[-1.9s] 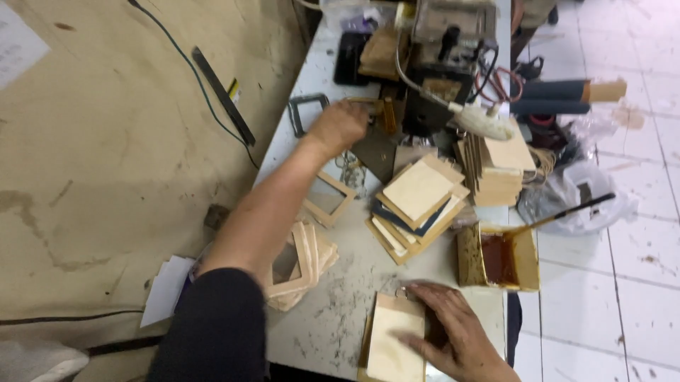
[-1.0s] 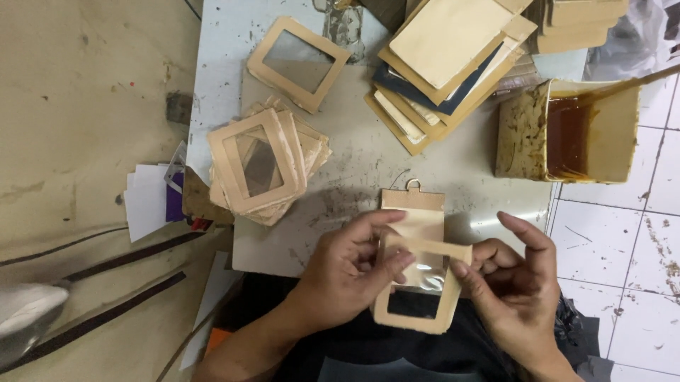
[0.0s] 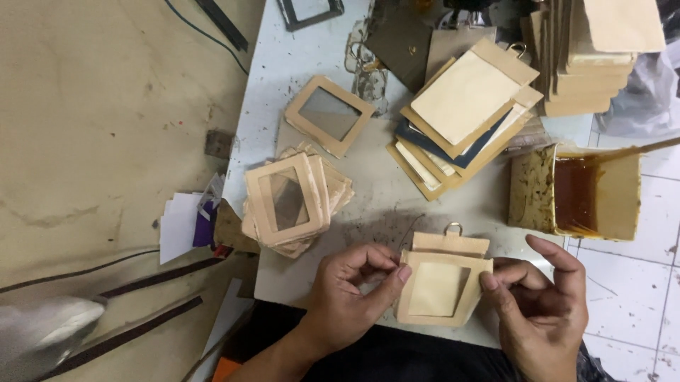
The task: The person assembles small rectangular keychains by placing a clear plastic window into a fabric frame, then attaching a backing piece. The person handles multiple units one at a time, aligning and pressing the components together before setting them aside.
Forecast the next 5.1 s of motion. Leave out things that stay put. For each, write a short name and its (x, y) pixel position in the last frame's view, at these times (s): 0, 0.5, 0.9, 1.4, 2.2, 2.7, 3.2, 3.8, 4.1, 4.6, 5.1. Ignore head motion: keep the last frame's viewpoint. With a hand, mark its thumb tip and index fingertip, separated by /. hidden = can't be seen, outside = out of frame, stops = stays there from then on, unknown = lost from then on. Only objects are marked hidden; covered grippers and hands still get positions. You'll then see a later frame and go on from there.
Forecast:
tan and cream backing piece with metal ring: (442, 276) (445, 281) (443, 285) (429, 287) (456, 293) (482, 298) (491, 303) (498, 310) (504, 313) (512, 316) (512, 318)
left hand: (407, 274)/(396, 277) (411, 263)/(409, 246) (410, 264)/(405, 261) (407, 261)/(402, 257) (395, 259)/(389, 257) (399, 264)/(394, 259) (398, 266)/(395, 261) stops
right hand: (490, 281)/(534, 243) (496, 276)/(543, 241) (499, 274)/(546, 239) (497, 273)/(545, 240) (488, 276)/(545, 246) (496, 279)/(549, 246) (498, 277)/(550, 244) (499, 278)/(553, 244) (502, 276)/(559, 242) (500, 281)/(562, 230) (499, 275)/(540, 226)

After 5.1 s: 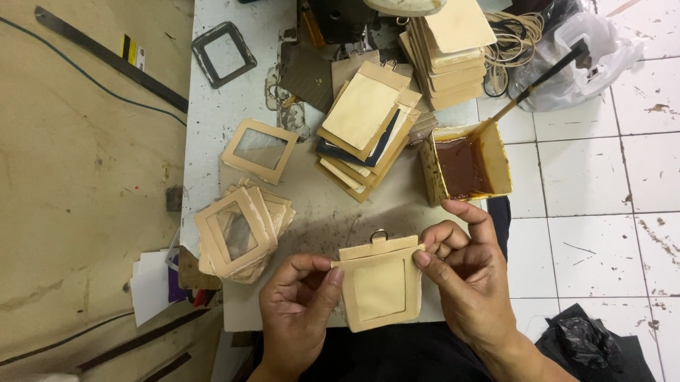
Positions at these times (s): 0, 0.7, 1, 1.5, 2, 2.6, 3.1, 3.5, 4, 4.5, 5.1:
tan frame with clear plastic window: (380, 290) (375, 292) (380, 287) (372, 286) (367, 283) (358, 277) (354, 277) (353, 276) (348, 267) stops
tan and cream backing piece with metal ring: (380, 282) (376, 286) (381, 280) (372, 280) (367, 276) (359, 272) (354, 271) (354, 269) (349, 260) stops
left hand: (338, 274)/(333, 271) (336, 274)/(331, 269) (340, 266)/(331, 264) (326, 262)/(325, 263) (320, 262)/(319, 260) (325, 268)/(312, 248) (338, 273)/(300, 227) (346, 278)/(307, 220) (344, 270)/(302, 219) (341, 270)/(304, 219) (344, 268)/(306, 215)
right hand: (419, 256)/(444, 204) (419, 254)/(419, 230) (421, 244)/(439, 197) (415, 239)/(429, 196) (408, 234)/(421, 191) (407, 236)/(426, 197) (402, 245)/(423, 204) (404, 246)/(427, 209) (393, 252)/(420, 198) (391, 255)/(413, 202) (390, 253)/(410, 201)

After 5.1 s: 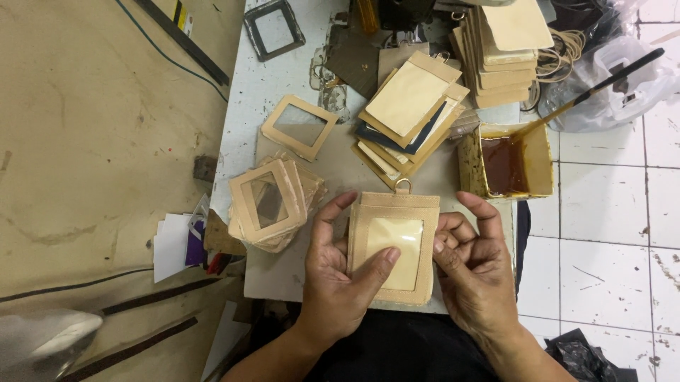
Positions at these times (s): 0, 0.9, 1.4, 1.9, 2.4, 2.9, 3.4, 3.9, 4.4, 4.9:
tan frame with clear plastic window: (393, 254) (403, 260) (401, 250) (393, 240) (372, 223) (383, 225) (394, 232) (410, 245) (409, 228) (407, 228)
tan and cream backing piece with metal ring: (394, 248) (408, 255) (406, 244) (398, 234) (375, 216) (382, 218) (391, 224) (420, 244) (416, 225) (414, 226)
left hand: (394, 253)/(357, 197) (378, 237)/(378, 225) (377, 249)/(389, 217) (368, 235)/(378, 210) (339, 229)/(332, 209) (362, 243)/(348, 223) (380, 253)/(371, 232) (399, 231)/(408, 210) (355, 228)/(369, 222) (356, 223)/(368, 224)
right hand: (435, 246)/(460, 197) (448, 210)/(478, 171) (452, 206)/(485, 173) (456, 206)/(483, 171) (407, 260)/(473, 220) (428, 244)/(485, 201) (434, 239)/(486, 194) (439, 228)/(529, 141) (449, 210)/(491, 167) (449, 211)/(494, 168)

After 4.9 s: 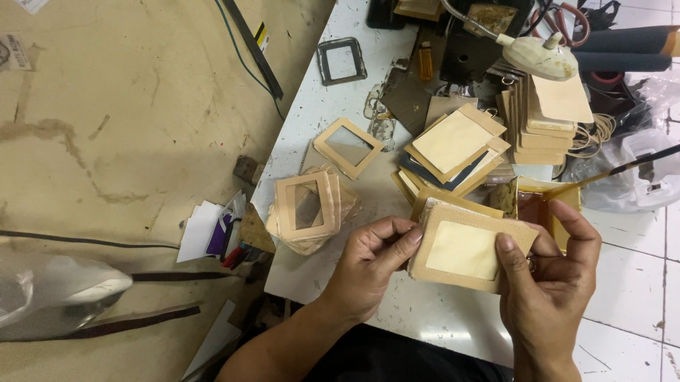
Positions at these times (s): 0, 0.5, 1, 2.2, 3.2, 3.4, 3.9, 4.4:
tan frame with clear plastic window: (464, 249) (466, 248) (464, 251) (449, 237) (451, 278) (451, 280) (453, 281) (454, 265)
tan and cream backing piece with metal ring: (472, 248) (473, 247) (472, 250) (453, 242) (449, 284) (450, 285) (453, 287) (453, 271)
left hand: (417, 234)/(427, 238) (427, 247)/(417, 241) (417, 242)/(415, 241) (427, 249)/(390, 188) (445, 258)/(448, 242) (444, 259)/(449, 243) (449, 258)/(452, 236) (449, 266)/(443, 246)
right hand: (507, 241)/(557, 209) (508, 242)/(558, 213) (511, 247)/(565, 216) (483, 255)/(534, 230) (473, 260)/(503, 207) (472, 259)/(500, 207) (477, 260)/(502, 209) (475, 259)/(492, 207)

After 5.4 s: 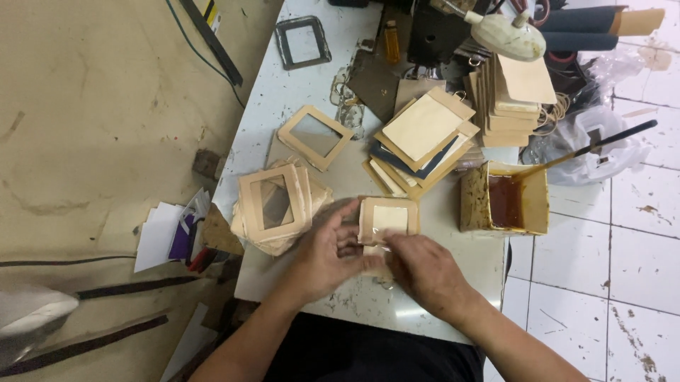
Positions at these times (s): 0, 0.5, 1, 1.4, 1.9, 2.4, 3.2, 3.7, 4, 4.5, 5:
tan frame with clear plastic window: (385, 223) (385, 216) (405, 247) (421, 270) (420, 268) (420, 271) (427, 262) (436, 273) (433, 274) (446, 278) (427, 283)
tan and cream backing piece with metal ring: (391, 236) (389, 227) (336, 254) (312, 120) (348, 77) (367, 89) stops
tan and cream backing piece with metal ring: (425, 126) (425, 126) (425, 126) (425, 126) (425, 126) (425, 126) (437, 129) (436, 140) (428, 161) (432, 167) (430, 222)
left hand: (381, 256)/(357, 199) (371, 246)/(350, 206) (301, 271)/(294, 233) (282, 134)/(256, 94) (328, 80)/(308, 49) (414, 121)/(392, 98) (444, 125)/(425, 73) (433, 126)/(424, 93) (440, 164)/(406, 108) (435, 174)/(420, 142) (410, 212)/(407, 210)

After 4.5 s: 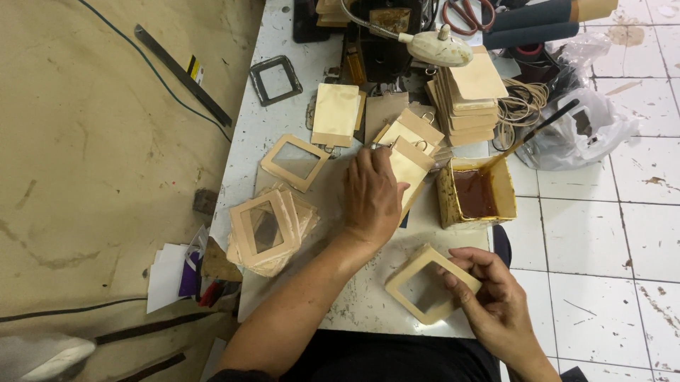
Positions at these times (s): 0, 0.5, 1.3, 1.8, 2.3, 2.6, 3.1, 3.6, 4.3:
tan frame with clear plastic window: (431, 284) (409, 292) (402, 285) (406, 280) (406, 280) (407, 279) (403, 279) (398, 276) (389, 277)
tan and cream backing piece with metal ring: (404, 178) (405, 232) (403, 263) (401, 265) (400, 266) (401, 266) (397, 267) (395, 266) (388, 269)
left hand: (409, 185)/(387, 157) (383, 225)/(381, 224) (361, 255)/(386, 259) (382, 273)/(390, 259) (385, 267)/(389, 258) (385, 266)/(388, 258) (381, 260)/(382, 261) (373, 252)/(370, 257) (353, 248)/(353, 252)
right hand: (450, 281)/(452, 254) (426, 278)/(447, 244) (426, 255)/(444, 232) (432, 252)/(452, 231) (429, 253)/(452, 233) (429, 253)/(451, 233) (424, 254)/(446, 234) (429, 254)/(451, 231) (435, 263)/(453, 244)

